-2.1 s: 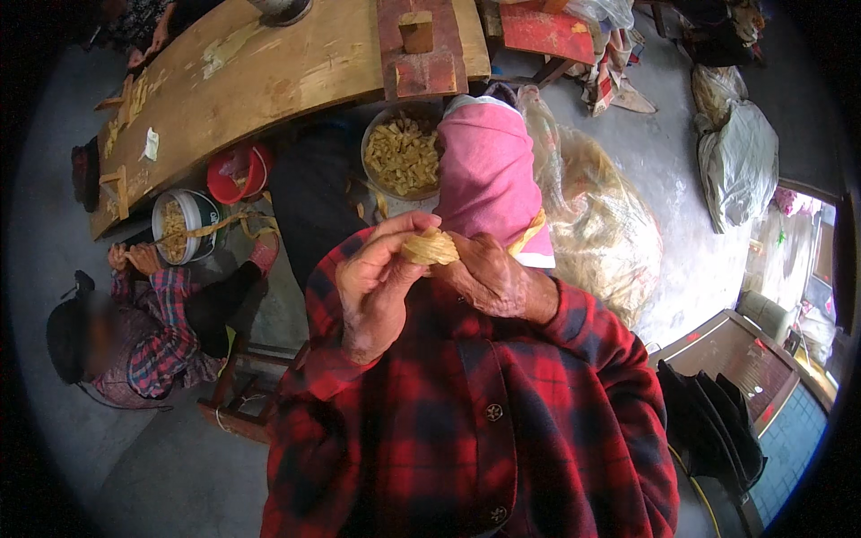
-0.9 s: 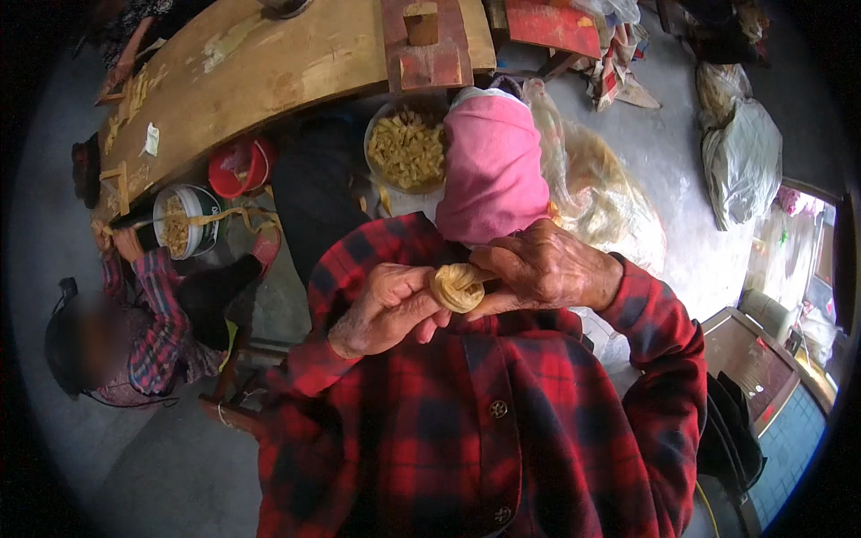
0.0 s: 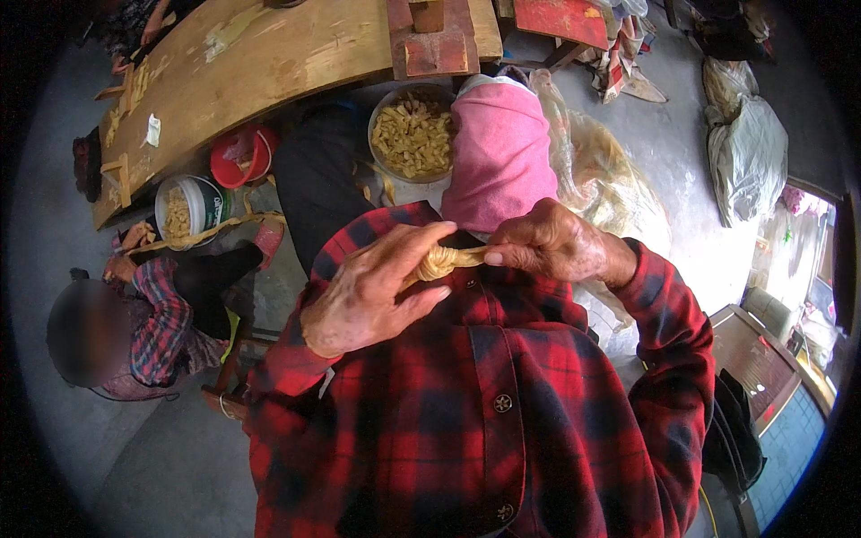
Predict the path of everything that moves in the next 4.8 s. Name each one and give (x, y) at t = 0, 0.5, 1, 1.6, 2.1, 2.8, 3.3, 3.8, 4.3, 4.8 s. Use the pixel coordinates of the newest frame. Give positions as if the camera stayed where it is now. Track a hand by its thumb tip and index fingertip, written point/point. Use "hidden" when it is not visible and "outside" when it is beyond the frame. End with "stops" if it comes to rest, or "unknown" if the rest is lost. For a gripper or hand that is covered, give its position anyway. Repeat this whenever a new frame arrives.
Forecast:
long yellow tofu skin strip: (455, 258) (453, 286) (432, 89) (437, 39) (489, 108) (479, 258) (420, 262) (431, 285) (365, 213) (422, 203)
left hand: (445, 291)/(449, 228) (409, 294)/(406, 292) (394, 87)/(391, 98) (408, 37)/(409, 46) (407, 121)/(404, 123) (466, 273)/(475, 238) (381, 264)/(386, 250) (409, 299)/(384, 294) (366, 242)/(379, 213) (413, 247)/(420, 229)
right hand: (493, 263)/(499, 261) (504, 294)/(502, 286) (469, 89)/(476, 97) (460, 36)/(468, 58) (512, 120)/(509, 115) (501, 271)/(498, 264) (464, 280)/(461, 270) (462, 288)/(459, 274) (385, 231)/(385, 223) (428, 219)/(409, 207)

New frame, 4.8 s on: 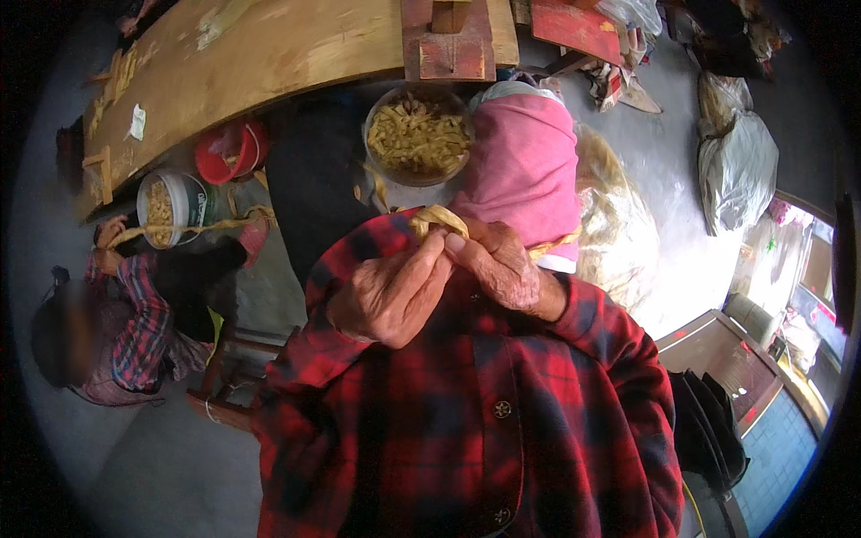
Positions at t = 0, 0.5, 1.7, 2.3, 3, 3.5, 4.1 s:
long yellow tofu skin strip: (441, 219) (443, 242) (451, 262) (481, 284) (482, 272) (491, 288) (454, 70)
left hand: (429, 265)/(440, 248) (417, 238)/(415, 211) (449, 260)/(453, 250) (465, 290)/(464, 304) (468, 301)/(486, 248) (460, 305)/(448, 301) (425, 67)/(421, 80)
right hand: (450, 238)/(425, 223) (455, 265)/(452, 253) (466, 273)/(473, 252) (500, 306)/(515, 270) (513, 282)/(513, 271) (532, 294)/(525, 283) (489, 75)/(486, 77)

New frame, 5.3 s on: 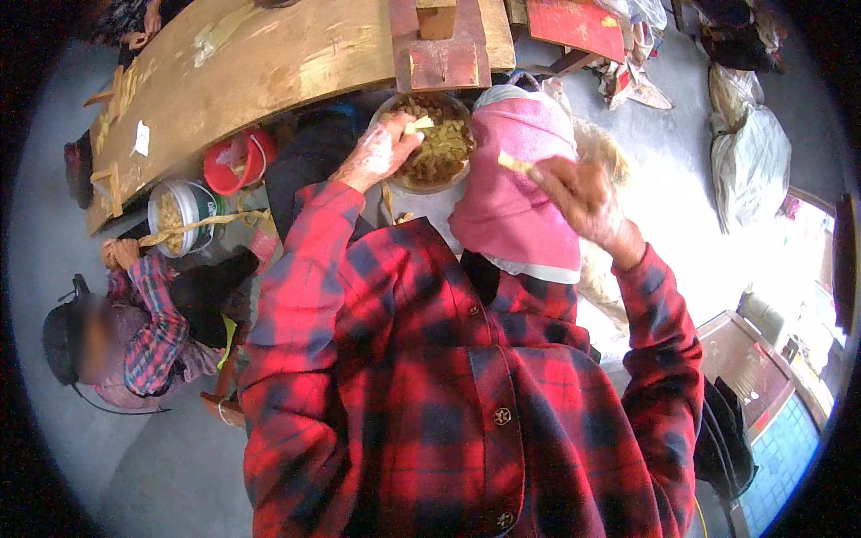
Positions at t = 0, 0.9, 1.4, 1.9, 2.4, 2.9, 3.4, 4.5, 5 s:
long yellow tofu skin strip: (514, 164) (436, 295) (540, 245) (518, 250) (452, 249) (479, 232) (467, 247) (459, 286) (458, 257)
left hand: (418, 138)/(414, 125) (399, 300)/(402, 293) (400, 320)/(400, 305) (195, 303)/(227, 327) (440, 268)/(470, 238) (459, 279)/(451, 267) (440, 247)/(434, 208) (444, 309)/(478, 261) (454, 266)/(471, 261)
right hand: (542, 189)/(530, 172) (486, 308)/(479, 291) (440, 326)/(445, 309) (395, 323)/(415, 303) (479, 286)/(454, 265) (490, 245)/(471, 254) (480, 273)/(477, 261) (467, 298)/(464, 281) (477, 270)/(489, 245)

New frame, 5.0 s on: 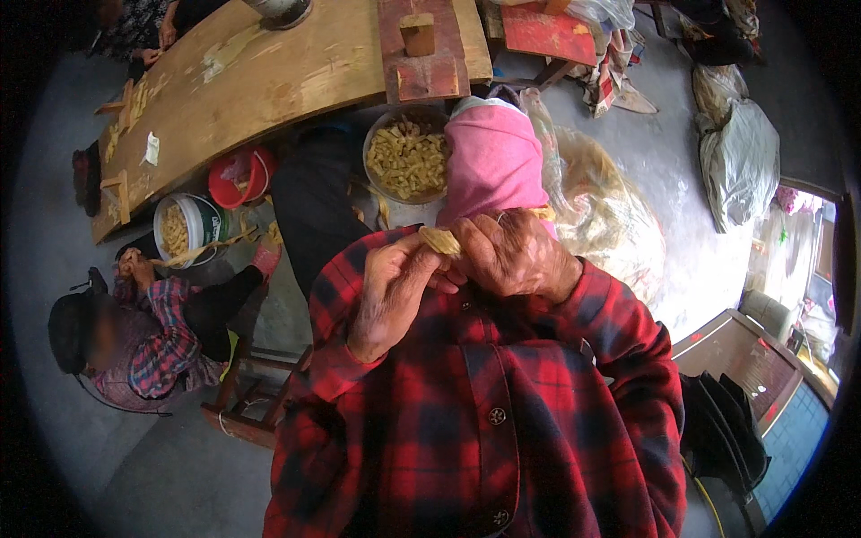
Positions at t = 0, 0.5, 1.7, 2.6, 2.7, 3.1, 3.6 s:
long yellow tofu skin strip: (440, 242) (454, 293) (414, 239) (430, 58) (448, 74) (497, 155) (472, 274)
yellow tofu skin knot: hidden hidden hidden hidden (409, 63) (395, 142) hidden
left hand: (436, 249)/(453, 247) (437, 306)/(427, 316) (376, 249)/(367, 248) (404, 58)/(397, 72) (402, 62)/(393, 74) (394, 151)/(396, 138) (445, 291)/(449, 246)
right hand: (459, 254)/(467, 229) (496, 300)/(494, 276) (468, 252)/(462, 238) (452, 59)/(458, 76) (460, 72)/(468, 79) (523, 175)/(517, 157) (503, 291)/(497, 281)

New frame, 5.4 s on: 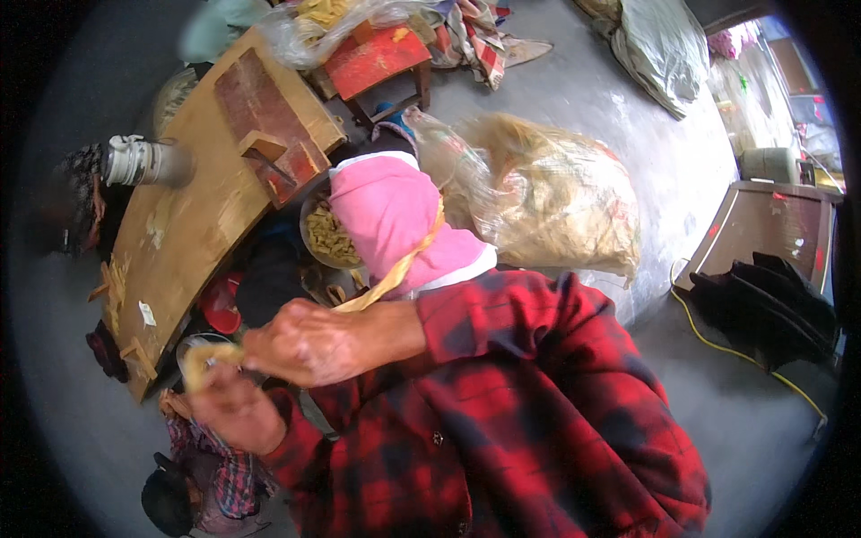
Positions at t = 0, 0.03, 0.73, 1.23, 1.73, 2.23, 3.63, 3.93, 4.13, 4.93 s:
long yellow tofu skin strip: (383, 282) (387, 283) (310, 298) (316, 310) (306, 322) (311, 343) (341, 353) (337, 338) (345, 335) (285, 283)
left hand: (192, 383)/(209, 373) (213, 376)/(225, 360) (316, 338)/(299, 334) (307, 328)/(301, 307) (301, 338)/(302, 315) (305, 359)/(305, 336) (330, 382)/(334, 382) (340, 372)/(313, 340) (354, 348)/(328, 322) (268, 304)/(274, 301)
right hand: (267, 365)/(269, 358) (273, 362)/(274, 354) (317, 301)/(310, 304) (328, 322)/(323, 319) (325, 338)/(328, 331) (329, 345)/(324, 333) (373, 342)/(367, 334) (365, 334)/(372, 324) (362, 333)/(367, 325) (313, 275)/(311, 261)

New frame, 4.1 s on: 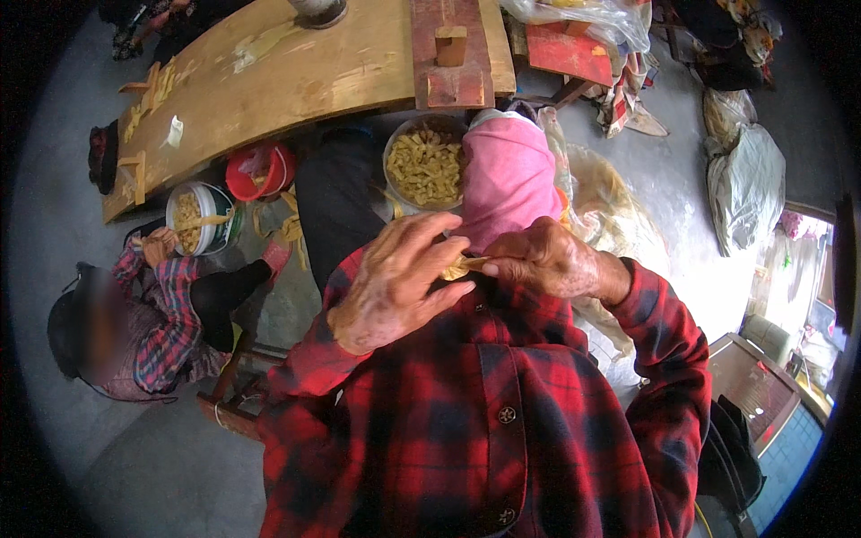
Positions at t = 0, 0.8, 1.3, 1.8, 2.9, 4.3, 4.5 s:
long yellow tofu skin strip: (464, 266) (432, 179) (456, 77) (475, 84) (484, 289) (498, 237) (515, 243)
left hand: (459, 284)/(458, 244) (396, 188)/(396, 190) (433, 76)/(431, 89) (428, 75)/(426, 87) (455, 294)/(468, 283) (161, 296)/(187, 317) (260, 249)/(286, 250)
right hand: (492, 274)/(490, 268) (478, 191)/(472, 177) (478, 78)/(486, 92) (491, 85)/(497, 90) (498, 299)/(495, 289) (395, 323)/(401, 299) (389, 272)/(388, 258)

